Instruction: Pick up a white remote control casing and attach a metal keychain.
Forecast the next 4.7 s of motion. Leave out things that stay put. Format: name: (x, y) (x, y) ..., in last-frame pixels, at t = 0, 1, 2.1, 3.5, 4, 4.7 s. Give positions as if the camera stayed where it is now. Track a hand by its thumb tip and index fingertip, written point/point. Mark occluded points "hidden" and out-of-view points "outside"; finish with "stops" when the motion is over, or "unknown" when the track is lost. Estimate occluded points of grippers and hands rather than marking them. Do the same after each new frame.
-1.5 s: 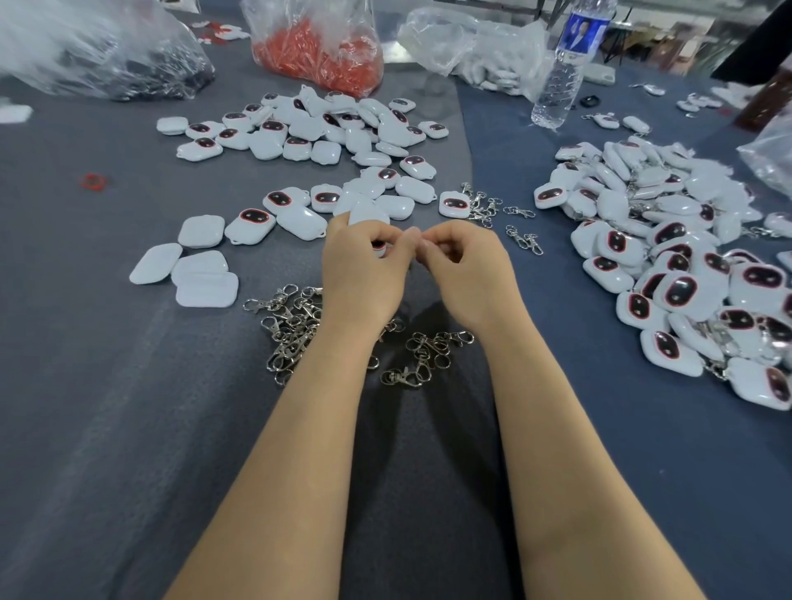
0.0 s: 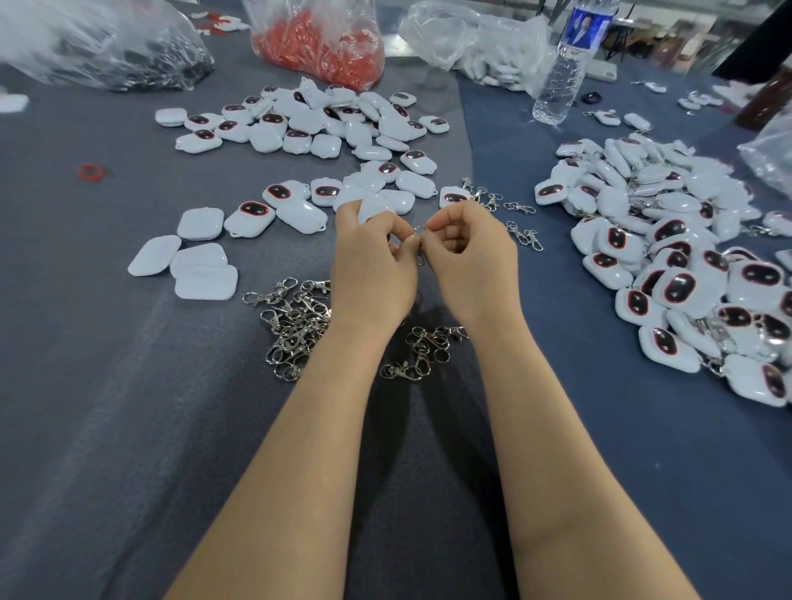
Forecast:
white remote casing with red-black button panel: (376, 218) (378, 217) (412, 247) (395, 232) (402, 220) (385, 229)
metal keychain clasp: (420, 241) (416, 242) (436, 237) (417, 217) (420, 239) (424, 225)
left hand: (413, 236)/(414, 240) (407, 239)/(410, 242) (419, 241)/(410, 216) (398, 220)/(409, 221) (409, 215)/(411, 186) (383, 218)/(388, 217)
right hand: (427, 234)/(426, 228) (420, 249)/(420, 245) (444, 248)/(435, 241) (421, 220)/(418, 218) (424, 239)/(418, 247) (424, 225)/(417, 227)

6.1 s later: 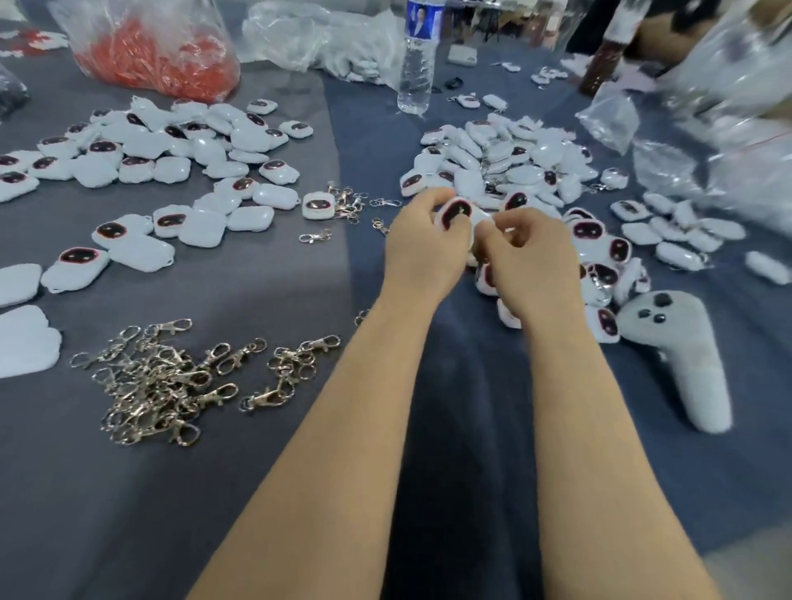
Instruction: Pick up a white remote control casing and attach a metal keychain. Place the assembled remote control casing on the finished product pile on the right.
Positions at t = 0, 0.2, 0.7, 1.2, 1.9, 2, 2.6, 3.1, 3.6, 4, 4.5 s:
white remote casing with red-black button panel: (462, 219) (530, 243) (547, 246) (538, 251) (516, 252) stops
white remote casing with red-black button panel: (141, 252) (141, 252) (141, 252) (141, 252) (133, 250) (139, 253) (187, 217) (173, 235) (187, 255) (227, 264) (220, 254)
left hand: (458, 214)/(461, 197) (521, 243)/(523, 213) (530, 232)/(533, 224) (460, 209)/(463, 200) (39, 248)/(38, 229) (42, 247)/(49, 229) (183, 203)/(183, 203) (153, 223)/(159, 222) (192, 252)/(207, 229) (263, 249)/(267, 248) (258, 252)/(258, 258)
right hand: (482, 221)/(481, 225) (551, 258)/(557, 244) (551, 249)/(566, 230) (530, 240)/(532, 218) (124, 271)/(131, 233) (138, 263)/(147, 232) (235, 207)/(234, 217) (201, 329)/(203, 328) (275, 262)/(253, 256) (280, 252)/(257, 243) (272, 256)/(257, 253)

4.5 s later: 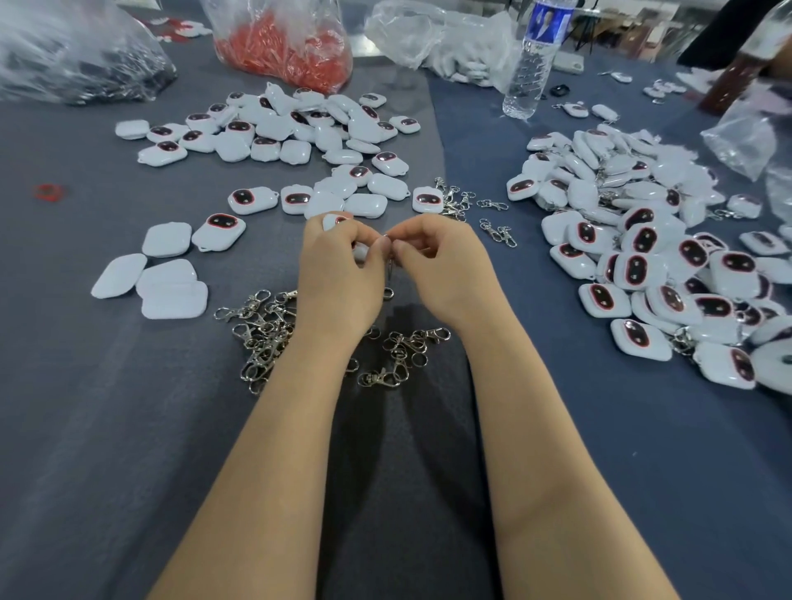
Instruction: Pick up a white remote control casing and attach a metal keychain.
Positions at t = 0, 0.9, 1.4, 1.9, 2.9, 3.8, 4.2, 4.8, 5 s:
metal keychain clasp: (389, 251) (391, 250) (396, 258) (395, 255) (392, 241) (395, 235) (392, 233) (391, 237) (389, 241)
right hand: (394, 242)/(383, 238) (394, 241)/(389, 235) (389, 239)/(397, 239) (404, 245)/(393, 235) (399, 239)/(392, 231) (401, 231)/(402, 225) (398, 233)/(399, 225) (395, 239)/(393, 233) (393, 247)/(393, 240)

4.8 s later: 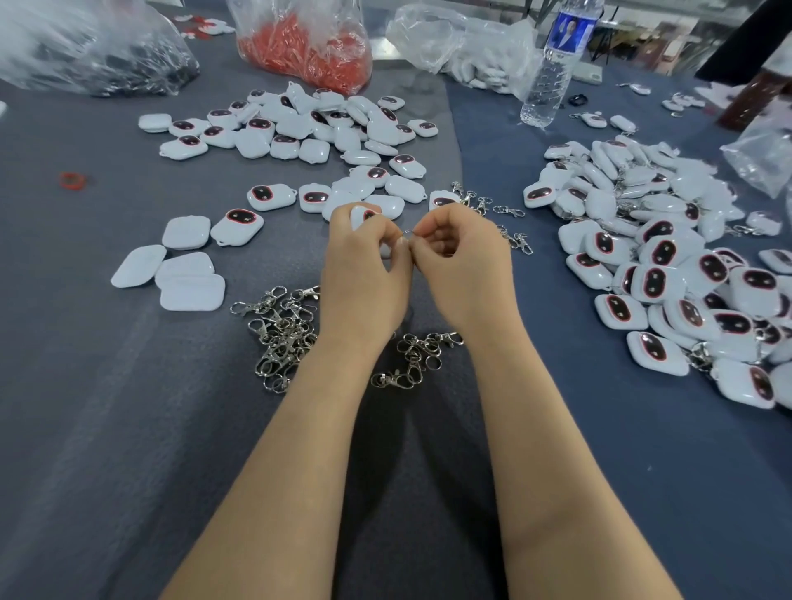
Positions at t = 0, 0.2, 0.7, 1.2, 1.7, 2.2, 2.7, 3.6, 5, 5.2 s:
white remote casing with red-black button panel: (370, 228) (369, 228) (391, 236) (387, 235) (386, 228) (389, 238) (389, 241) (390, 239) (370, 234) (389, 227)
metal keychain clasp: (410, 239) (408, 243) (422, 248) (417, 250) (414, 243) (421, 251) (419, 252) (409, 226) (400, 226) (398, 224)
left hand: (402, 237)/(403, 242) (399, 240)/(400, 246) (407, 239)/(395, 200) (394, 233)/(388, 200) (388, 224)/(377, 191) (405, 229)/(388, 213) (405, 231)/(385, 215) (397, 225)/(415, 229) (372, 223)/(376, 220) (397, 220)/(395, 189)
right hand: (414, 242)/(412, 235) (411, 249)/(412, 242) (425, 252)/(425, 245) (423, 251)/(421, 243) (416, 246)/(414, 245) (431, 243)/(426, 238) (427, 243)/(423, 240) (414, 218)/(410, 212) (409, 226)/(402, 235) (407, 245)/(402, 256)

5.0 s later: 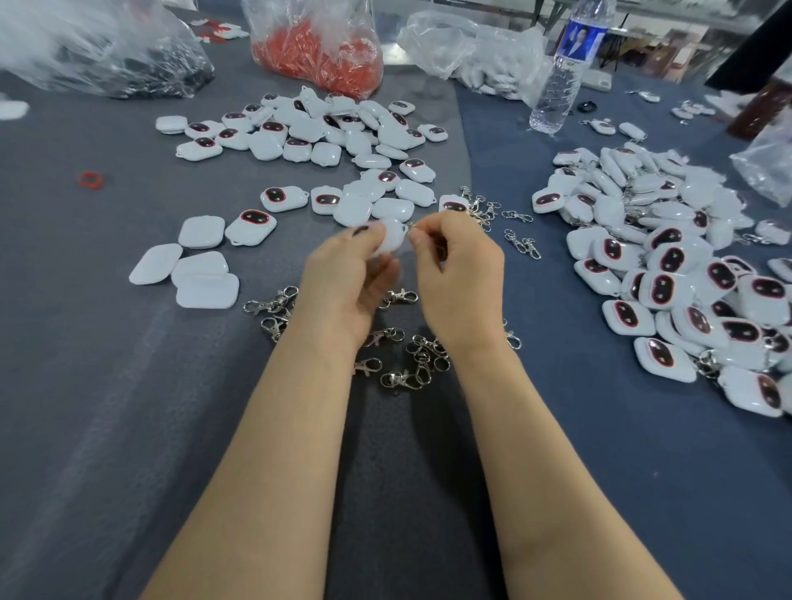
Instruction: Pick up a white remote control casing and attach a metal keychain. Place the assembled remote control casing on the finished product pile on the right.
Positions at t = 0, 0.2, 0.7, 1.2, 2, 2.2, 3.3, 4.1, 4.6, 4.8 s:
white remote casing with red-black button panel: (381, 236) (400, 230) (387, 237) (392, 237) (410, 235) (520, 230) (707, 295) stops
white remote casing with red-black button panel: (454, 205) (454, 205) (454, 205) (454, 205) (454, 205) (454, 205) (454, 205) (427, 191) (373, 241) (382, 242)
left hand: (383, 226)/(387, 223) (408, 224)/(406, 193) (389, 226)/(405, 233) (397, 224)/(415, 231) (416, 221)/(421, 210) (524, 214)/(518, 201) (470, 192)/(474, 183) (414, 188)/(431, 206) (373, 240)/(385, 230) (387, 236)/(386, 228)
right hand: (420, 229)/(413, 238) (417, 248)/(412, 259) (410, 227)/(402, 219) (412, 227)/(407, 218) (432, 222)/(419, 222) (535, 225)/(524, 221) (497, 222)/(484, 205) (436, 188)/(441, 181) (447, 267)/(433, 248) (475, 260)/(454, 249)

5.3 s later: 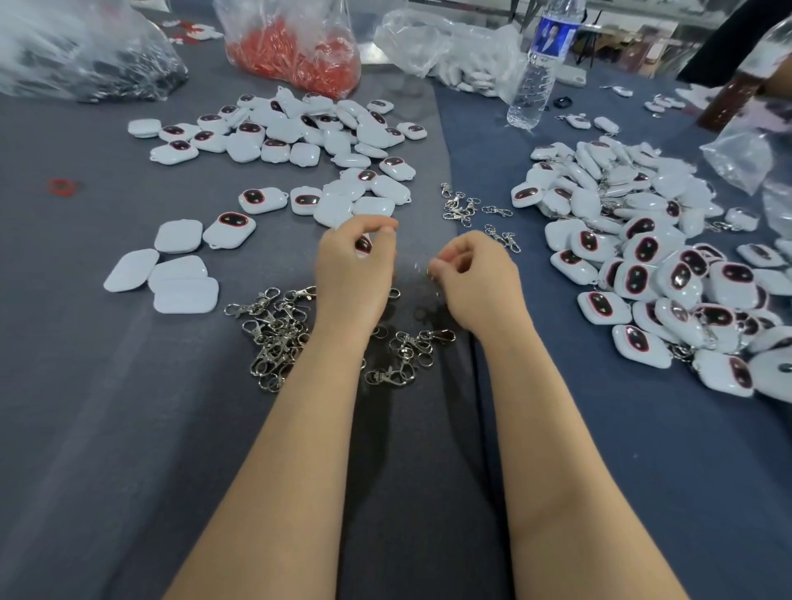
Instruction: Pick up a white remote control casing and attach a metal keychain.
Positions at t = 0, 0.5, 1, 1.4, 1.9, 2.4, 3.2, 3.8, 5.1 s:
white remote casing with red-black button panel: (363, 242) (349, 238) (373, 243) (380, 242) (376, 244) (378, 242) (382, 241) (382, 241) (405, 253)
metal keychain clasp: (424, 268) (421, 264) (430, 252) (422, 237) (411, 231) (413, 234) (410, 234) (409, 238) (435, 257)
left hand: (386, 228)/(402, 222) (355, 229)/(356, 201) (416, 236)/(421, 243) (413, 232)/(427, 243) (408, 229)/(412, 244) (413, 236)/(410, 243) (403, 232)/(410, 254) (403, 232)/(404, 249) (422, 247)/(409, 228)
right hand: (430, 259)/(435, 259) (416, 267)/(415, 247) (436, 233)/(432, 235) (435, 234)/(421, 215) (422, 228)/(413, 229) (423, 229)/(413, 233) (420, 238)/(414, 232) (419, 248)/(412, 240) (438, 255)/(438, 250)

